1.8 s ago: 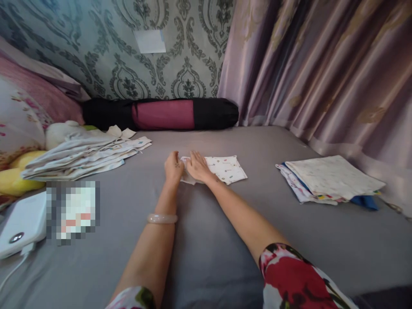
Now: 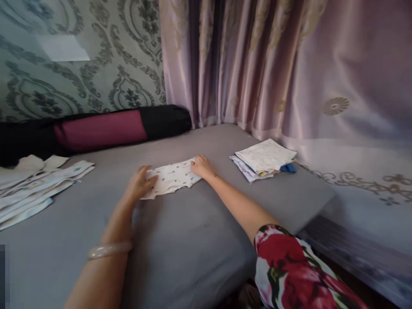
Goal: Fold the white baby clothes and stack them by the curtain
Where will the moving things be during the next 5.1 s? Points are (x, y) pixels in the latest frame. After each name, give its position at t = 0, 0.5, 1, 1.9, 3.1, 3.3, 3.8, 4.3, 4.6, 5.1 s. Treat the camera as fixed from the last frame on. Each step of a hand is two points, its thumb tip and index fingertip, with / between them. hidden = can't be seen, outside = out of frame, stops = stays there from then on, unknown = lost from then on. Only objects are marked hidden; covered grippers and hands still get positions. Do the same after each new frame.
folded white baby garment with small print: (171, 178) (164, 179) (164, 179) (256, 150) (262, 155) (261, 156) (258, 159) (258, 160) (259, 158) (264, 156)
right hand: (192, 163)/(194, 161) (194, 168)/(195, 166) (198, 169)/(198, 168) (280, 137)/(279, 136) (289, 141)/(288, 139) (286, 143)/(286, 140) (272, 142)/(269, 142) (266, 144)/(266, 141) (256, 150)/(255, 146) (256, 151)/(255, 146)

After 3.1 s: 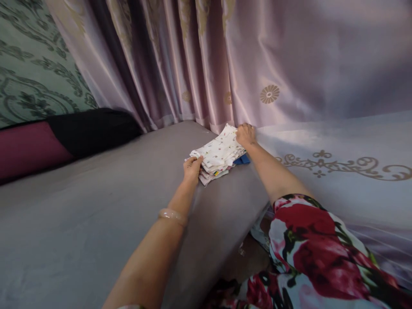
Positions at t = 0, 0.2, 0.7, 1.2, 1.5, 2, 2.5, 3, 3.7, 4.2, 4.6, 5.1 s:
left hand: (203, 155)/(201, 160) (204, 155)/(201, 162) (209, 158)/(203, 152) (213, 162)/(207, 155) (209, 165)/(206, 156) (115, 189)/(120, 186) (38, 226)/(49, 223) outside unknown
right hand: (238, 132)/(238, 130) (237, 134)/(237, 131) (224, 136)/(223, 135) (218, 138)/(219, 135) (208, 148)/(209, 143) (209, 148)/(210, 142) (142, 180)/(141, 172) (88, 218)/(98, 201) unknown

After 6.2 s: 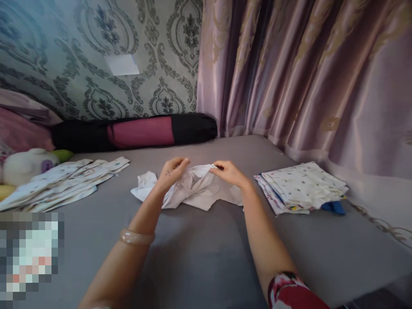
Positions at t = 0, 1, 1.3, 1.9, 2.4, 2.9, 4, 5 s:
plain white long-sleeved baby shirt: (198, 187) (197, 186) (193, 184) (179, 172) (169, 149) (182, 139) (181, 211) (190, 205)
left hand: (190, 162)/(190, 167) (171, 176)/(169, 178) (163, 165)/(162, 166) (140, 143)/(141, 145) (120, 94)/(123, 97) (143, 102)/(142, 104) (135, 135)/(140, 135) (172, 164)/(171, 164)
right hand: (210, 170)/(209, 173) (213, 166)/(213, 169) (211, 167)/(207, 165) (208, 146)/(204, 145) (206, 102)/(207, 106) (210, 97)/(211, 105) (212, 132)/(213, 136) (197, 162)/(197, 161)

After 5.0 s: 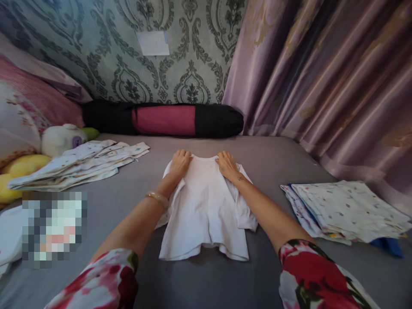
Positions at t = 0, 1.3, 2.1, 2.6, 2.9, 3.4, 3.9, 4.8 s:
plain white long-sleeved baby shirt: (205, 204) (203, 190) stops
left hand: (191, 158)/(190, 158) (218, 174)/(221, 173) (225, 173)/(224, 171) (235, 176)/(233, 167) (234, 175)/(232, 167) (234, 176)/(232, 166) (234, 176)/(231, 166) (238, 177)/(235, 168)
right hand: (217, 160)/(217, 159) (239, 212)/(237, 201) (272, 168)/(274, 174) (273, 174)/(273, 172) (241, 157)/(238, 160) (229, 157)/(229, 155) (235, 162)/(232, 160) (270, 184)/(263, 177)

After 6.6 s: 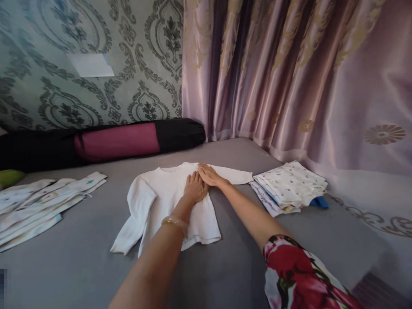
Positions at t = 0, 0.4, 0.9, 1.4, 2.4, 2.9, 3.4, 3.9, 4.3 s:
left hand: (208, 183)/(202, 172) (198, 186)/(195, 177) (146, 213)/(144, 202) (131, 229)/(122, 230) (61, 209)/(61, 211) (124, 184)/(126, 180) (125, 186)/(124, 184) (129, 233)/(123, 245) (144, 252)/(132, 263)
right hand: (200, 169)/(198, 165) (199, 172)/(199, 166) (180, 170)/(185, 163) (161, 173)/(160, 168) (132, 191)/(137, 179) (155, 169)/(153, 168) (159, 168)/(158, 167) (210, 190)/(210, 195) (212, 227)/(216, 228)

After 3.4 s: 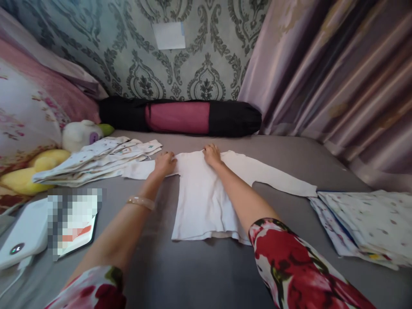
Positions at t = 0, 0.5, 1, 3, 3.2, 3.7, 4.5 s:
left hand: (175, 159)/(174, 157) (175, 201)/(169, 208) (184, 223)/(174, 227) (184, 178)/(180, 172) (181, 177)/(180, 171) (179, 182)/(184, 175) (248, 218)/(239, 199)
right hand: (204, 150)/(203, 149) (257, 190)/(254, 195) (252, 230)/(255, 233) (253, 182)/(250, 178) (254, 181)/(249, 177) (258, 187)/(250, 183) (232, 153)/(228, 151)

